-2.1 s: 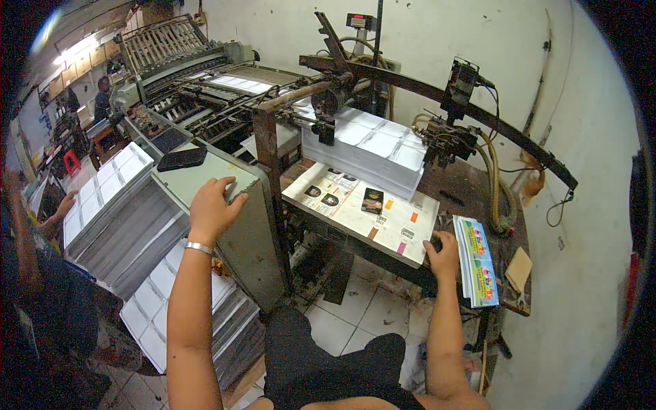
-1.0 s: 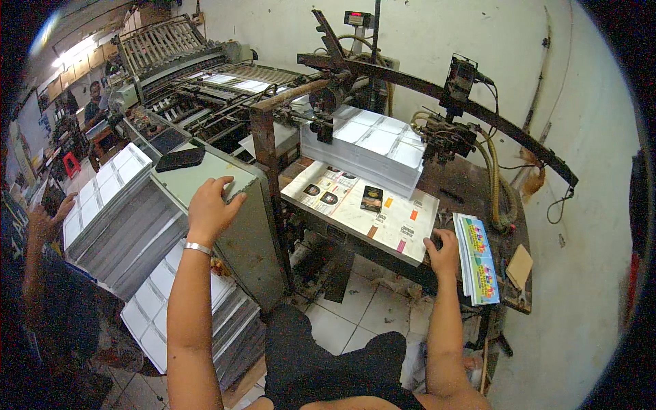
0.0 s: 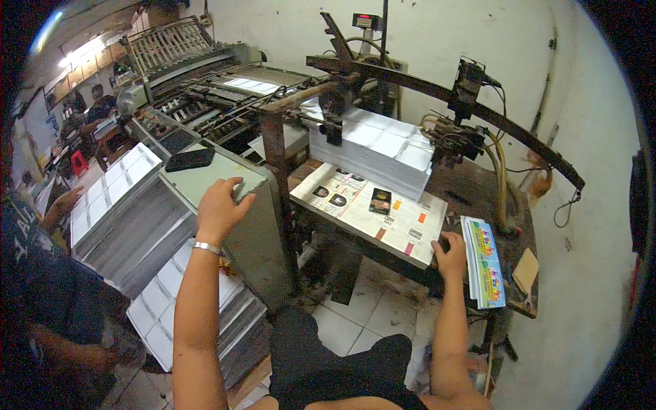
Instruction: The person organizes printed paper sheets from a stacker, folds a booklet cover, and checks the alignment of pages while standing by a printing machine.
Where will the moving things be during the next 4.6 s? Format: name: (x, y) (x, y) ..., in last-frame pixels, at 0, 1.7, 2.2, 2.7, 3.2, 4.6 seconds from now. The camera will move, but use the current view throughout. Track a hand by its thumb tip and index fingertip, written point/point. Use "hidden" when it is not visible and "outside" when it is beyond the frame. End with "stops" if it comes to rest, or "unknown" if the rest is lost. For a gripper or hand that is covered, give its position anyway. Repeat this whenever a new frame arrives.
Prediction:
left hand: (251, 197)/(238, 183) (215, 189)/(211, 173) (184, 141)/(186, 121) (143, 133)/(141, 125) (139, 144)/(140, 137) (233, 190)/(221, 155)
right hand: (433, 245)/(444, 235) (428, 250)/(448, 230) (446, 257)/(460, 239) (229, 221)/(217, 191) (225, 227)/(217, 197) (335, 332)/(335, 322)

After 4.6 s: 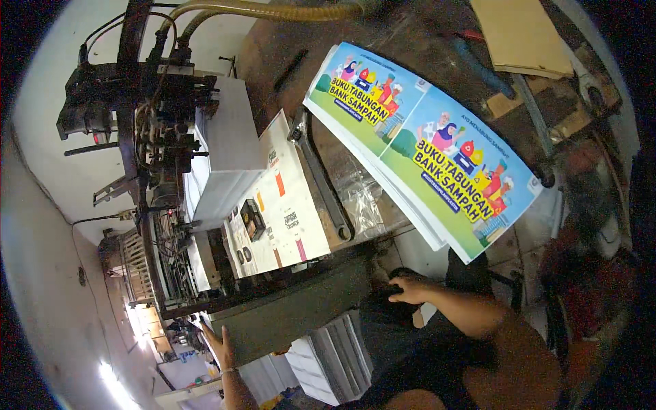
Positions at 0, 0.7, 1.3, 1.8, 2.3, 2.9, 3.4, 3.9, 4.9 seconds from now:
left hand: (223, 328)/(201, 322) (225, 331)/(199, 323) (237, 140)/(218, 139) (241, 115)/(214, 122) (250, 108)/(216, 119) (268, 100)/(233, 119) (263, 97)/(244, 105) (252, 105)/(219, 118) (246, 110)/(213, 123)
right hand: (390, 303)/(391, 282) (385, 304)/(386, 284) (382, 299)/(386, 284) (385, 292)/(387, 276) (390, 292)/(391, 277) (440, 311)/(437, 291) (454, 337)/(456, 272) (186, 33)/(208, 37) (178, 46)/(189, 45)

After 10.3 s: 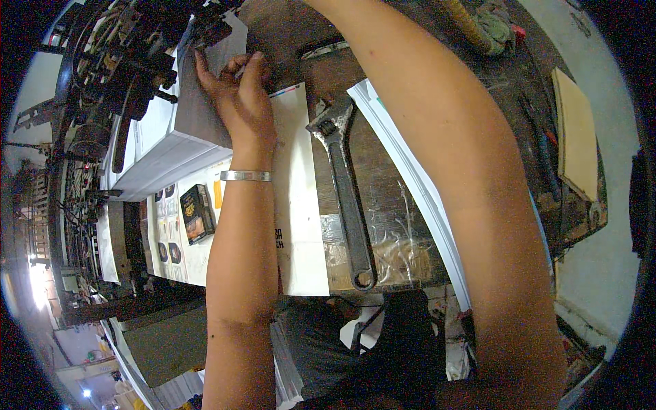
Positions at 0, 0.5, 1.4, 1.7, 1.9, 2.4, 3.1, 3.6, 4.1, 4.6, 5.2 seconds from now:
left hand: (261, 57)/(202, 55) (259, 57)/(205, 56) (270, 52)/(240, 44) (279, 48)/(257, 47) (270, 60)/(258, 67) (280, 34)/(281, 36) (312, 364)/(299, 345) (337, 387)/(329, 371) (334, 387)/(324, 372) (337, 377)/(330, 363) (331, 368)/(330, 358)
right hand: outside outside outside outside outside outside outside/(414, 364) (391, 357)/(388, 334) (394, 350)/(392, 325) (392, 354)/(392, 327) (389, 360)/(391, 332)

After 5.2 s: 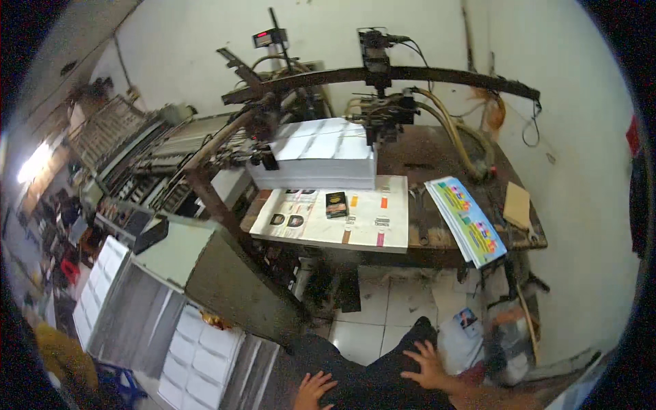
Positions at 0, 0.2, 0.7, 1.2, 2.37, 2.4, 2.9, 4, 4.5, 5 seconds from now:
left hand: (330, 396)/(336, 382) (331, 395)/(336, 383) (337, 405)/(339, 383) (341, 402)/(343, 380) (341, 403)/(342, 380) (341, 403)/(342, 380) (339, 403)/(341, 381) (230, 325)/(248, 337) (114, 216)/(113, 209) (128, 230)/(133, 220)
right hand: (401, 377)/(405, 354) (401, 378)/(406, 354) (401, 378)/(406, 353) (408, 373)/(411, 350) (408, 373)/(410, 351) (408, 373)/(410, 351) (407, 373)/(409, 350) (349, 306)/(360, 301) (347, 293)/(356, 286) (330, 288)/(348, 284)

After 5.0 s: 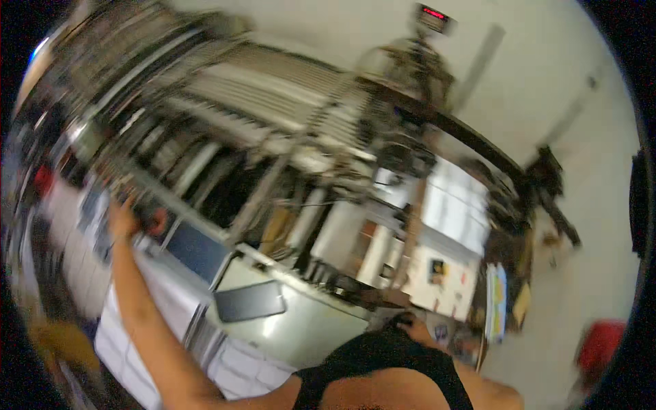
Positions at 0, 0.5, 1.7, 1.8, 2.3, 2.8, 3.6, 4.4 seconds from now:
left hand: (128, 215)/(133, 195) (106, 211)/(108, 186) (338, 350)/(293, 315) (316, 343)/(281, 314) (274, 324)/(242, 297) (292, 333)/(264, 307) (282, 332)/(261, 312) (281, 332)/(259, 318)
right hand: (396, 326)/(401, 317) (383, 321)/(388, 313) (374, 343)/(374, 332) (371, 340)/(370, 329) (359, 323)/(356, 314) (361, 320)/(358, 311) stops

